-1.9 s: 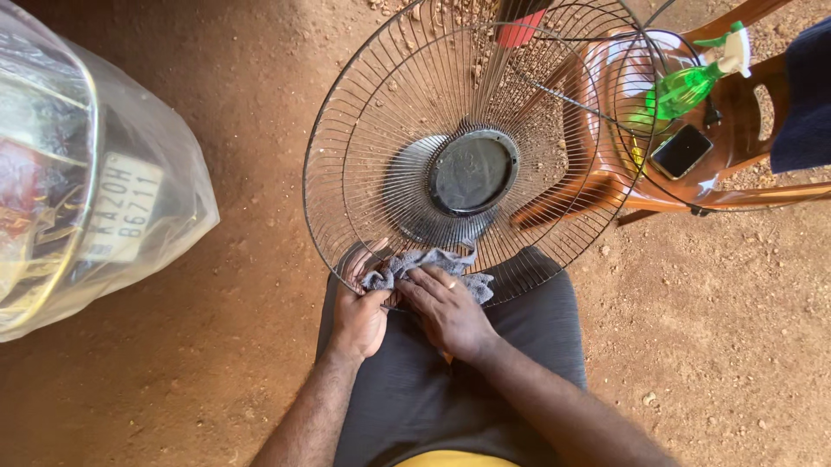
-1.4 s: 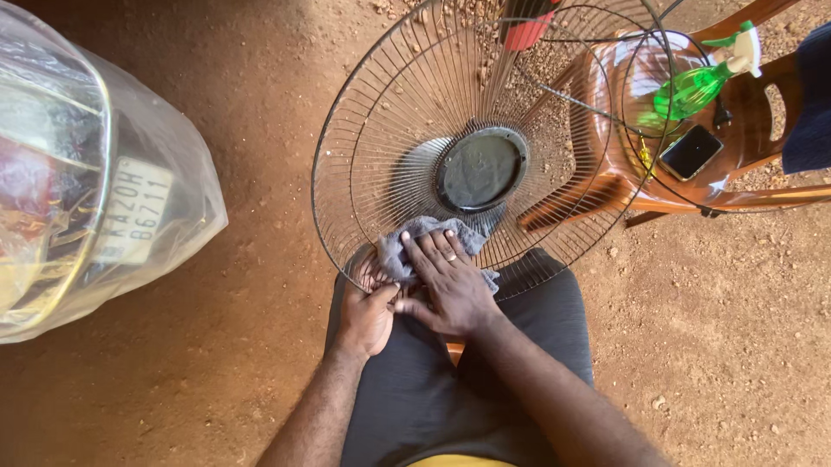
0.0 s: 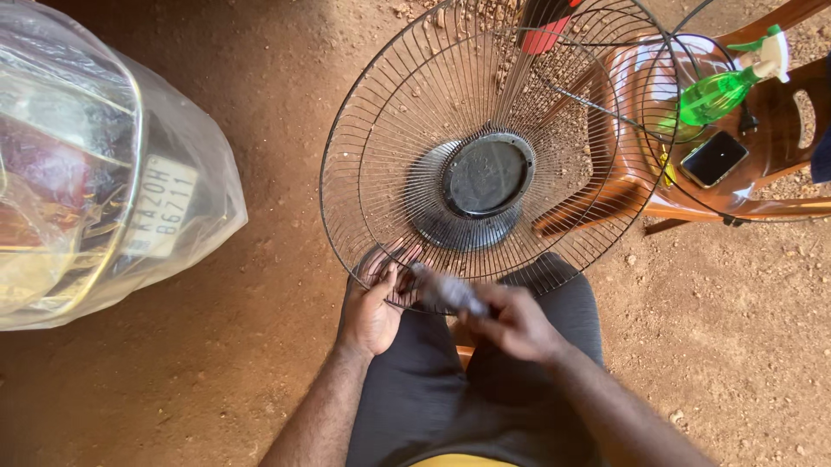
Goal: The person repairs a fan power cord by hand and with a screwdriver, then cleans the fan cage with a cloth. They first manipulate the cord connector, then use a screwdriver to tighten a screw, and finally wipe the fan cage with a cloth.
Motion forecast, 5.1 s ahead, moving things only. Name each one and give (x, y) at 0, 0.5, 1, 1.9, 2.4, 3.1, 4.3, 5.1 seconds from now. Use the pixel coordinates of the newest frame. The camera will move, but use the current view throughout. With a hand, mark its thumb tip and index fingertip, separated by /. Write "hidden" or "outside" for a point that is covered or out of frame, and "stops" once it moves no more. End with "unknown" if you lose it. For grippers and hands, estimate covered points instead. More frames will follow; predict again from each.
round black wire fan cage: (491, 158) (495, 155) (489, 157) (483, 163) (482, 167) (480, 167) (460, 169) (468, 167)
grey cleaning cloth: (452, 293) (435, 276) (433, 280) (494, 275) (497, 290) (523, 266) (527, 268) (519, 265)
left hand: (393, 269)/(397, 248) (384, 263)/(397, 247) (389, 273)/(394, 251) (381, 269)/(394, 249) (396, 287)/(397, 251) (398, 293)/(395, 254) (391, 296)/(388, 254) (392, 295)/(389, 255)
right hand: (466, 321)/(455, 302) (439, 306)/(426, 268) (399, 302)/(400, 273) (510, 264)/(508, 249) (506, 275)/(512, 263) (524, 265)/(530, 244) (521, 269)/(519, 249) (519, 275)/(512, 250)

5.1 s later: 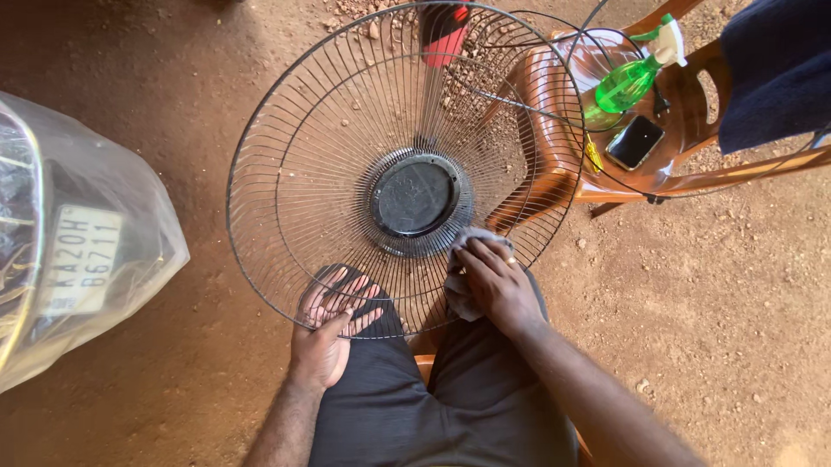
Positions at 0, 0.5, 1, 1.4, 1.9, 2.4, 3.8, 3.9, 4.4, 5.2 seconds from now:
round black wire fan cage: (409, 176) (409, 176) (412, 175) (416, 175) (414, 176) (427, 175) (439, 171) (436, 167) (439, 168) (451, 162)
grey cleaning cloth: (470, 266) (479, 273) (464, 240) (460, 246) (452, 255) (442, 256) (439, 265) (432, 271) (400, 278) (398, 228)
left hand: (349, 311)/(342, 271) (349, 310)/(344, 271) (350, 312)/(343, 269) (352, 311)/(346, 269) (354, 312)/(347, 268) (359, 315)/(351, 270) (368, 313)/(360, 270) (367, 311)/(360, 270) (367, 303)/(366, 279) (377, 312)/(374, 273)
right hand: (472, 276)/(462, 252) (479, 249)/(476, 246) (435, 265)/(434, 243) (432, 257)/(433, 239) (417, 258)/(417, 254) (411, 251)/(409, 244) (395, 243)/(400, 235) (379, 259)/(377, 242) (353, 276)/(346, 259) (384, 227)/(382, 209)

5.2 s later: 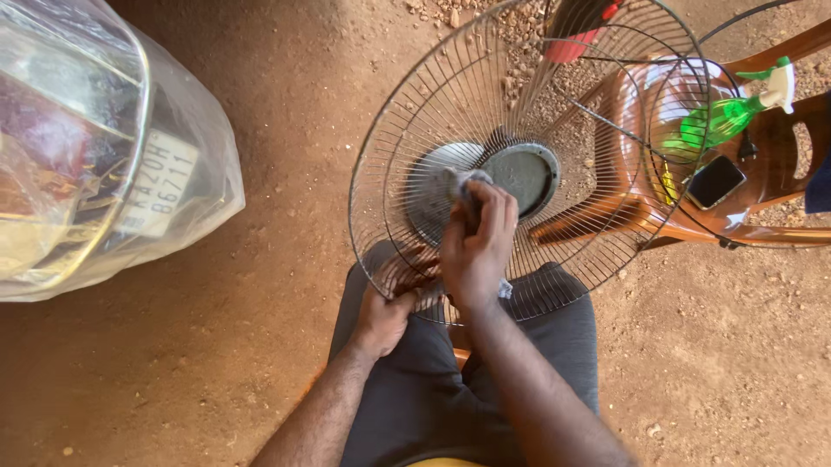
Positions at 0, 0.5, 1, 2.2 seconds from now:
grey cleaning cloth: (470, 214) (411, 259) (398, 287) (477, 265)
right hand: (455, 210)/(459, 193) (421, 253)/(422, 232) (406, 304)/(400, 292) (497, 270)/(508, 267)

